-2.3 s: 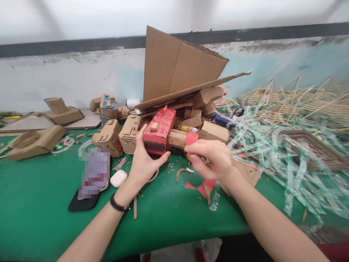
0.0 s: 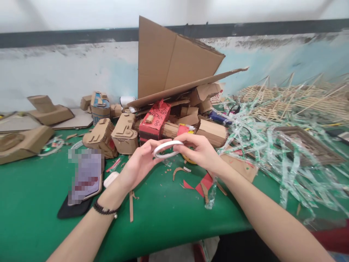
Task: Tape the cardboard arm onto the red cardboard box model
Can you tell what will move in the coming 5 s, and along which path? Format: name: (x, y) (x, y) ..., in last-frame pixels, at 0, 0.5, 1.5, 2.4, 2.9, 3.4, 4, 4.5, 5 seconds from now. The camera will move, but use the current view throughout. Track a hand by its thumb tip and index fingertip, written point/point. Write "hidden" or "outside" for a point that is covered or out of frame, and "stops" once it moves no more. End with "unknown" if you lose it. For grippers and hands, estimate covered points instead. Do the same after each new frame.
white tape roll: (168, 150) (171, 139) (175, 138) (177, 142) (175, 146) (171, 143) (164, 140) stops
left hand: (155, 145)/(161, 153) (168, 145)/(176, 152) (167, 145)/(173, 147) (171, 147)/(177, 149) (178, 149)/(180, 152) (185, 162)/(184, 151) (179, 155)/(180, 150) (179, 155)/(177, 151) (176, 152)/(174, 155)
right hand: (174, 147)/(171, 146) (181, 138)/(179, 130) (191, 127)/(182, 135) (186, 129)/(191, 144) (179, 136)/(181, 144) (182, 149)/(182, 143) (184, 153)/(182, 150) (180, 148)/(175, 149) (179, 152)/(174, 151)

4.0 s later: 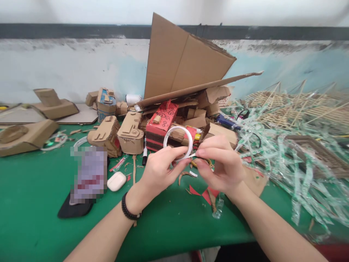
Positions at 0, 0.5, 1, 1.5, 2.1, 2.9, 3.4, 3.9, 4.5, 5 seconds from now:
white tape roll: (178, 143) (179, 144) (178, 145) (177, 147) (176, 152) (184, 160) (185, 161) (181, 155) hidden hidden
small piece of white tape: hidden hidden hidden hidden hidden hidden hidden (204, 131) (188, 147) (190, 143)
left hand: (189, 159)/(190, 153) (190, 159)/(187, 154) (186, 156)/(183, 159) (185, 155)/(185, 156) (178, 158)/(177, 165) (189, 158)/(179, 166) (190, 157)/(179, 168) (180, 159)/(175, 168) (182, 162)/(181, 152) (191, 146)/(187, 146)
right hand: (197, 158)/(198, 156) (191, 152)/(188, 153) (189, 156)/(186, 155) (190, 151)/(190, 154) (184, 158)/(183, 162) (187, 163)/(182, 167) (189, 163)/(184, 169) (208, 130)/(209, 133) (191, 148)/(191, 148) (192, 142)/(192, 143)

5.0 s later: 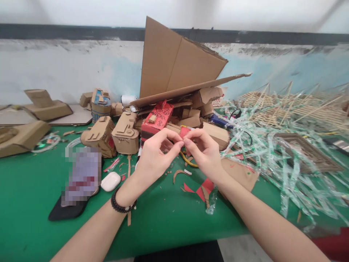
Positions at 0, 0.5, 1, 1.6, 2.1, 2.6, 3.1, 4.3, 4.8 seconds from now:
small piece of white tape: (183, 141) (178, 138) (185, 135) (191, 129) (191, 130) (191, 130) (192, 131) stops
left hand: (183, 144)/(180, 145) (180, 139)/(177, 142) (179, 141)/(186, 134) (181, 149)/(192, 134) (184, 150)/(192, 132) (183, 151)/(194, 133) (184, 152)/(192, 133) (183, 153)/(195, 133) (183, 150)/(191, 135)
right hand: (184, 140)/(184, 141) (186, 139)/(187, 134) (187, 138)/(187, 137) (192, 130)/(191, 136) (193, 132)/(191, 134) (192, 132)/(191, 136) (191, 133)/(192, 135) (191, 134)/(192, 137) (189, 135)/(190, 137)

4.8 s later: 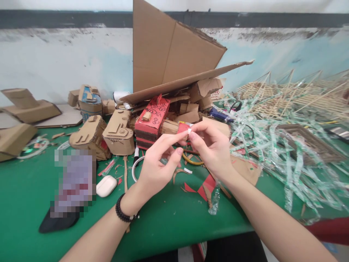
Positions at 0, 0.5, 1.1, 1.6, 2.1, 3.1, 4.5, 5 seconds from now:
small piece of white tape: (189, 131) (181, 138) (182, 138) (185, 136) (186, 133) (188, 133) (185, 137) (185, 138)
left hand: (182, 150)/(191, 133) (180, 144)/(180, 141) (180, 145)/(182, 142) (180, 148)/(184, 139) (180, 151)/(186, 137) (180, 151)/(189, 139) (180, 148)/(185, 139) (181, 146)/(185, 142)
right hand: (188, 133)/(189, 136) (181, 141)/(182, 143) (181, 143)/(182, 144) (180, 144)/(185, 142) (185, 138)/(186, 136) (189, 138)/(189, 140) (187, 139)/(188, 141) (186, 140)/(187, 142)

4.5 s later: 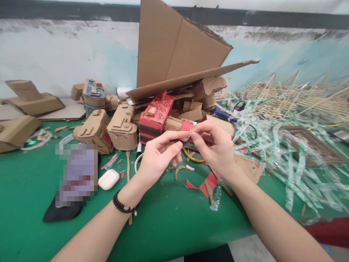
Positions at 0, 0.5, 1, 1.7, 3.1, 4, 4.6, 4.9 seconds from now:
small piece of white tape: (190, 132) (190, 134) (187, 136) (185, 137) (183, 139) (184, 139) (187, 133) (187, 133)
left hand: (185, 143)/(189, 135) (186, 141)/(190, 138) (189, 141)/(186, 139) (188, 139)/(183, 141) (185, 138)/(182, 143) (185, 138)/(183, 143) (185, 141)/(187, 135) (185, 141)/(187, 134)
right hand: (192, 135)/(193, 137) (191, 136)/(192, 138) (188, 138)/(187, 133) (188, 141)/(183, 142) (187, 142)/(186, 138) (188, 141)/(186, 142) (189, 135)/(188, 134) (191, 134)/(188, 134)

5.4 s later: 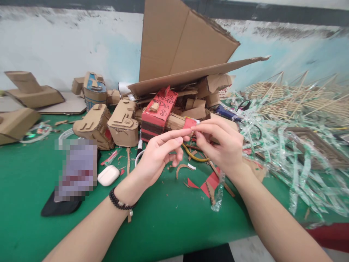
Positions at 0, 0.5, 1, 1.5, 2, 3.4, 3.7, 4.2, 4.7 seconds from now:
left hand: (187, 139)/(192, 132) (189, 140)/(192, 134) (190, 140)/(188, 140) (191, 143)/(193, 132) (191, 147)/(197, 129) (181, 143)/(191, 131) (181, 143)/(193, 132) (181, 143)/(193, 131) (184, 145)/(196, 133)
right hand: (198, 131)/(192, 131) (196, 132)/(194, 134) (191, 134)/(192, 137) (198, 126)/(198, 131) (197, 129)/(195, 132) (189, 131)/(190, 131) (189, 131)/(191, 132) (190, 131)/(191, 132) (190, 134)/(191, 136)

